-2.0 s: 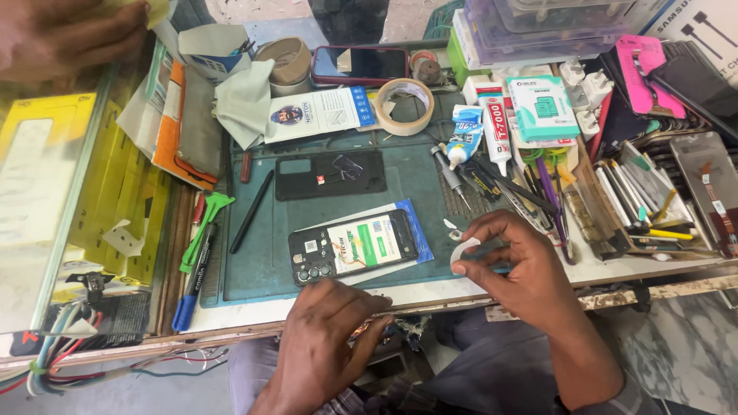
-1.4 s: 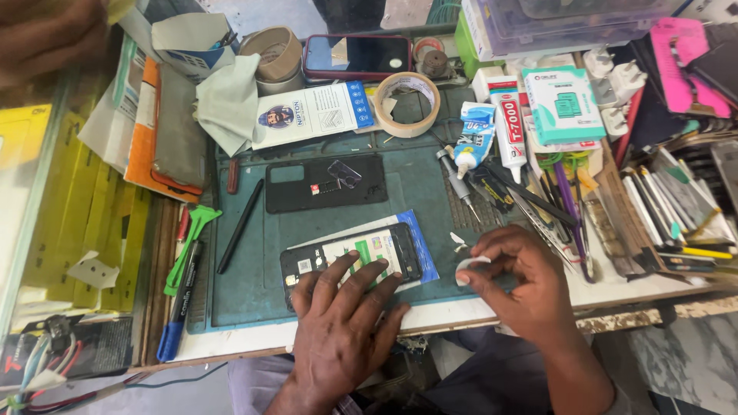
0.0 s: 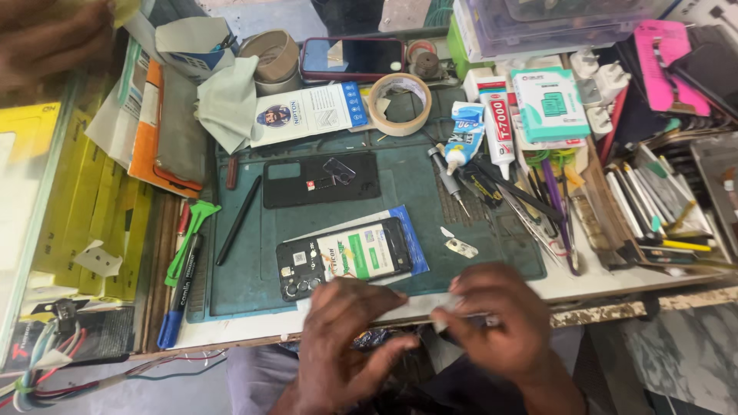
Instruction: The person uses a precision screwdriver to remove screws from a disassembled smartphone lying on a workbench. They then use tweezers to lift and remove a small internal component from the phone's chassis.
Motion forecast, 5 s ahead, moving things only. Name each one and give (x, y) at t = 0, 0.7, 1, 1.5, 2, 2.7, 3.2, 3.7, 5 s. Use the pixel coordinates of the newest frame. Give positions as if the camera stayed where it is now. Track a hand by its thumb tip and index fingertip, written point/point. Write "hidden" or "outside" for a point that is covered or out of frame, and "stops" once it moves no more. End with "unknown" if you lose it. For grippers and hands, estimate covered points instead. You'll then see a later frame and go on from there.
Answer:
silver precision screwdriver: (449, 180) (449, 180) (457, 176) (442, 138) (386, 160) (387, 162) (406, 157) (400, 161) (401, 165)
small strip of pale tape: (420, 307) (358, 301) (330, 298) (325, 290) (328, 288) (319, 275) (313, 159) (325, 157) (335, 158)
left hand: (414, 347)/(398, 302) (385, 373)/(374, 370) (329, 305)/(316, 300) (325, 294)/(312, 290) (328, 294)/(314, 289) (323, 288)/(302, 279) (356, 224)/(298, 161) (361, 215)/(310, 164) (359, 219)/(318, 162)
right hand: (439, 311)/(466, 304) (487, 293)/(499, 258) (452, 192)/(462, 178) (431, 157)/(453, 95) (377, 183)/(383, 125) (378, 185)/(384, 129) (397, 175)/(414, 114) (394, 179)/(409, 117) (392, 185)/(406, 122)

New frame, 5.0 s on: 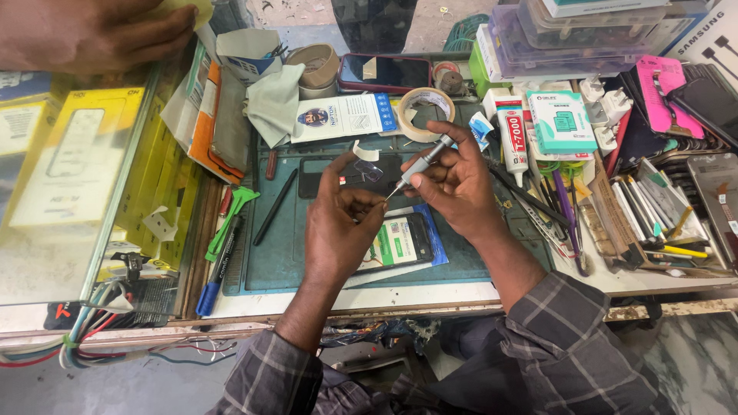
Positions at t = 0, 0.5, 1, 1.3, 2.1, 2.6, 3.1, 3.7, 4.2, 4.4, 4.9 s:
silver precision screwdriver: (421, 165) (421, 167) (452, 193) (440, 204) (434, 205) (436, 201) (436, 199) (441, 199) (441, 214) (439, 218) (439, 220)
small strip of pale tape: (366, 152) (365, 152) (312, 197) (320, 200) (319, 200) (320, 199) (319, 199) (318, 198) (371, 203) (373, 203) (386, 208)
left hand: (383, 207)/(350, 155) (380, 209)/(349, 155) (328, 246)/(297, 200) (333, 246)/(305, 203) (332, 246)/(304, 203) (333, 247)/(305, 202) (333, 246)/(304, 202) (333, 247)/(302, 201) (384, 259)/(356, 209) (386, 260)/(359, 207) (391, 261)/(372, 212)
right hand: (415, 178)/(430, 125) (415, 183)/(431, 128) (441, 210)/(453, 160) (430, 219)/(440, 172) (423, 222)/(430, 175) (426, 218)/(436, 165) (429, 216)/(443, 164) (435, 211)/(454, 167) (435, 229)/(463, 178) (432, 233)/(462, 184) (433, 236)/(463, 181)

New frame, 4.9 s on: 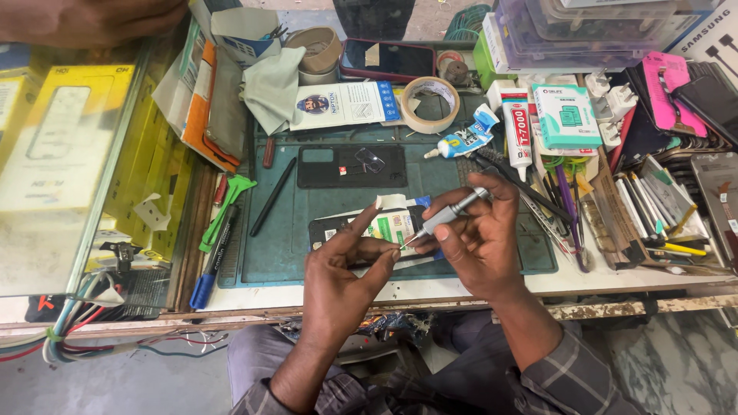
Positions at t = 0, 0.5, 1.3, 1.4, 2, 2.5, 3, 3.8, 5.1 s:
silver precision screwdriver: (446, 214) (463, 221) (473, 236) (476, 238) (485, 220) (452, 205) (440, 208) (434, 202) (439, 206)
small strip of pale tape: (391, 201) (388, 200) (390, 200) (390, 200) (374, 199) (332, 195) (326, 192) stops
left hand: (395, 255)/(376, 205) (402, 259)/(381, 210) (408, 261)/(385, 211) (409, 261)/(384, 211) (385, 254)/(361, 210) (332, 238)/(315, 198) stops
right hand: (440, 230)/(472, 175) (457, 234)/(498, 179) (463, 251)/(513, 199) (461, 251)/(510, 202) (468, 232)/(519, 182) (442, 219)/(462, 172) (428, 223)/(438, 176) (423, 218)/(418, 170) (423, 224)/(422, 181)

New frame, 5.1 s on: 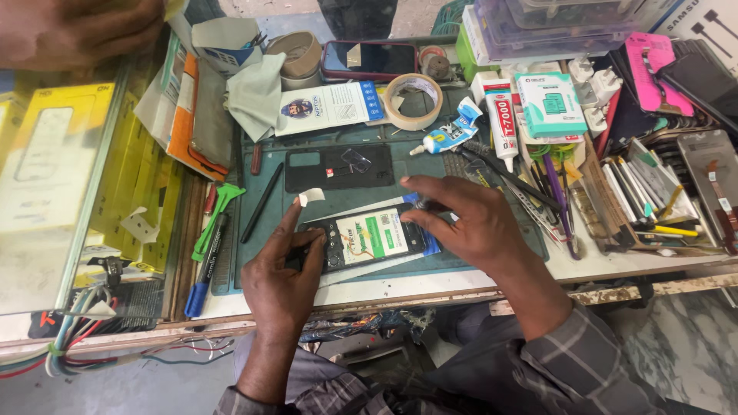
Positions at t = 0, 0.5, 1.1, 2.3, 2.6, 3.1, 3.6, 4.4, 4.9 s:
silver precision screwdriver: (422, 204) (427, 202) (421, 205) (489, 175) (458, 221) (467, 203) (433, 203) (428, 209) (427, 209)
small strip of pale tape: (311, 196) (311, 195) (313, 195) (332, 211) (402, 251) (426, 230) (406, 224) stops
left hand: (321, 240)/(297, 201) (323, 240)/(296, 199) (324, 240)/(297, 199) (334, 246)/(316, 211) (383, 297)/(389, 252) (379, 298)/(377, 262) (374, 287)/(387, 244) (380, 277)/(395, 243) (379, 272)/(389, 238)
right hand: (408, 223)/(403, 180) (412, 220)/(408, 177) (411, 222)/(405, 175) (463, 181)/(462, 151) (419, 243)/(411, 229) (428, 224)/(431, 221) (408, 233)/(410, 215) (408, 239)/(407, 212) (406, 241)/(408, 208)

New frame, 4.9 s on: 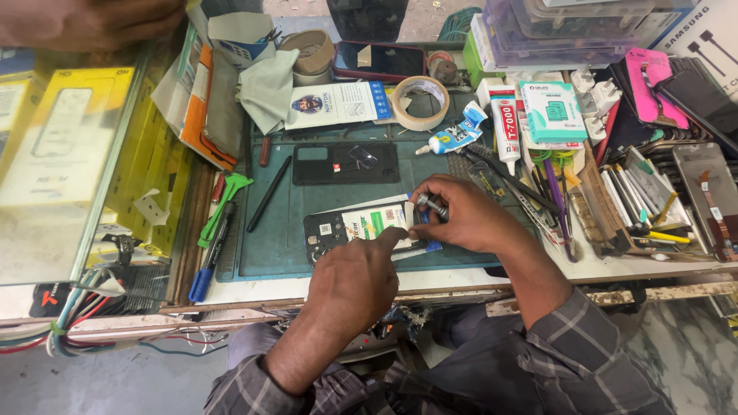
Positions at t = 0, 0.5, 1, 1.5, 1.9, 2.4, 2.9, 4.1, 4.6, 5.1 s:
silver precision screwdriver: (431, 205) (440, 208) (436, 233) (424, 249) (426, 245) (434, 229) (436, 226) (507, 251) (501, 275) (494, 321)
left hand: (383, 263)/(395, 231) (382, 264)/(398, 226) (384, 263)/(397, 225) (382, 256)/(396, 216) (383, 258)/(390, 214) (384, 264)/(400, 220) (387, 264)/(401, 219) (414, 291)/(412, 224) (411, 300)/(421, 278) (398, 307)/(412, 313)
right hand: (410, 236)/(413, 204) (410, 239)/(416, 201) (413, 239)/(416, 226) (426, 258)/(406, 221) (428, 253)/(406, 211) (426, 240)/(406, 203) (423, 241)/(407, 214) (484, 234)/(459, 243) (488, 276)/(483, 266) (470, 332)/(477, 308)

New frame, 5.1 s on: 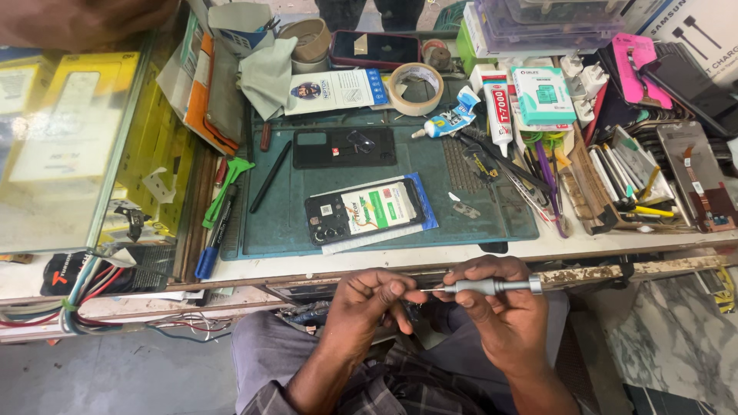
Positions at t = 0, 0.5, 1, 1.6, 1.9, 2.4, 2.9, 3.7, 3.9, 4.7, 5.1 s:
silver precision screwdriver: (487, 286) (471, 292) (466, 296) (466, 274) (478, 210) (451, 201) (432, 198) (444, 193) (447, 192) (440, 200) (444, 191)
left hand: (397, 281)/(410, 287) (395, 278)/(409, 292) (400, 277)/(414, 286) (408, 280)/(422, 281) (377, 253)/(362, 228) (361, 244)/(315, 181) (360, 240)/(319, 185) stops
right hand: (465, 296)/(471, 275) (446, 302)/(457, 280) (440, 306)/(447, 289) (445, 284)/(466, 252) (453, 219)/(491, 178) (431, 214)/(451, 170) (419, 211)/(418, 165) (425, 206)/(436, 162) (427, 209)/(435, 163) (426, 213)/(428, 165) (427, 213)/(435, 161)

